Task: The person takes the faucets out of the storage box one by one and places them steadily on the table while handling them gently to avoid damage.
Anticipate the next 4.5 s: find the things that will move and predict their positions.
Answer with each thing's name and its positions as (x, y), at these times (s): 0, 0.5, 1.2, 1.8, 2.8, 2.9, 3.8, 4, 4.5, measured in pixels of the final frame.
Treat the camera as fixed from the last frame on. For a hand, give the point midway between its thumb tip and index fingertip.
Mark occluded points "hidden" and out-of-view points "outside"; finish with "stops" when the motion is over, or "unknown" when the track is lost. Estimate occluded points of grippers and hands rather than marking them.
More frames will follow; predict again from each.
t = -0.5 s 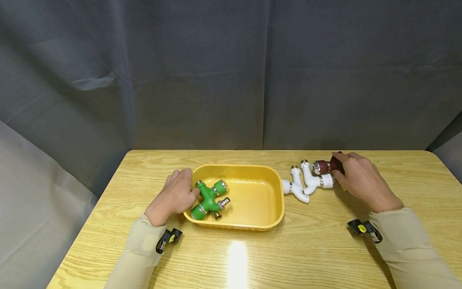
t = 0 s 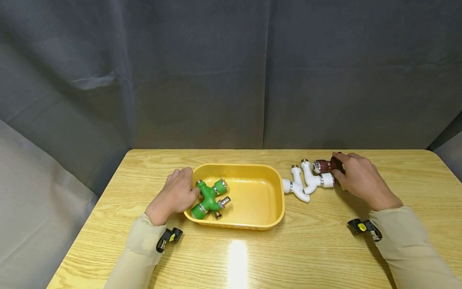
right hand: (338, 161) (336, 161) (335, 162) (336, 163) (341, 160) (340, 160) (334, 159) (329, 160) (322, 163)

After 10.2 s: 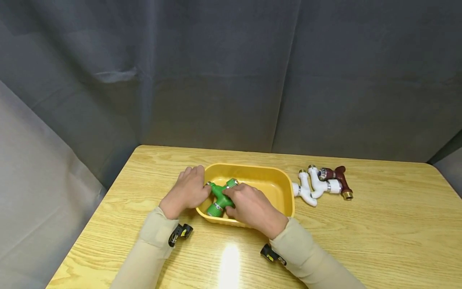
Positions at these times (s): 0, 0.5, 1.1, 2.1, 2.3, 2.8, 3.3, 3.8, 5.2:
green faucet: (222, 199) (223, 199) (223, 199) (225, 198) (225, 198) (226, 198) (225, 197) (228, 197) (235, 197)
right hand: (233, 201) (234, 200) (233, 200) (235, 197) (235, 197) (235, 197) (234, 196) (236, 196) (244, 195)

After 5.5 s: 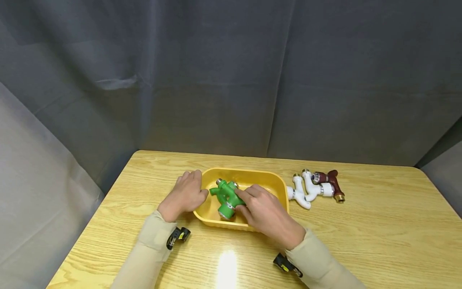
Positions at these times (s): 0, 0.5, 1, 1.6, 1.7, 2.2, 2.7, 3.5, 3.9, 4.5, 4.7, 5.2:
green faucet: (232, 200) (237, 200) (242, 199) (246, 200) (247, 200) (250, 199) (254, 198) (259, 199) (262, 196) (271, 188) (276, 185) (285, 179)
right hand: (242, 197) (248, 199) (252, 198) (256, 199) (256, 199) (259, 199) (263, 198) (268, 199) (271, 196) (281, 189) (285, 186) (295, 180)

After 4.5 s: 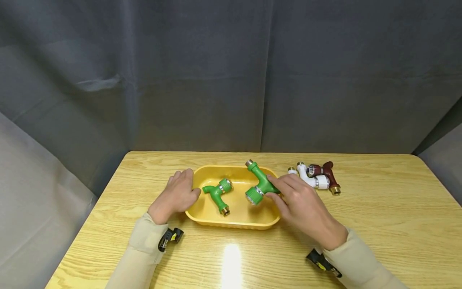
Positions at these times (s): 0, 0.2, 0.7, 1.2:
green faucet: (263, 185) (269, 181) (278, 175) (289, 167)
right hand: (274, 185) (278, 182) (287, 176) (297, 169)

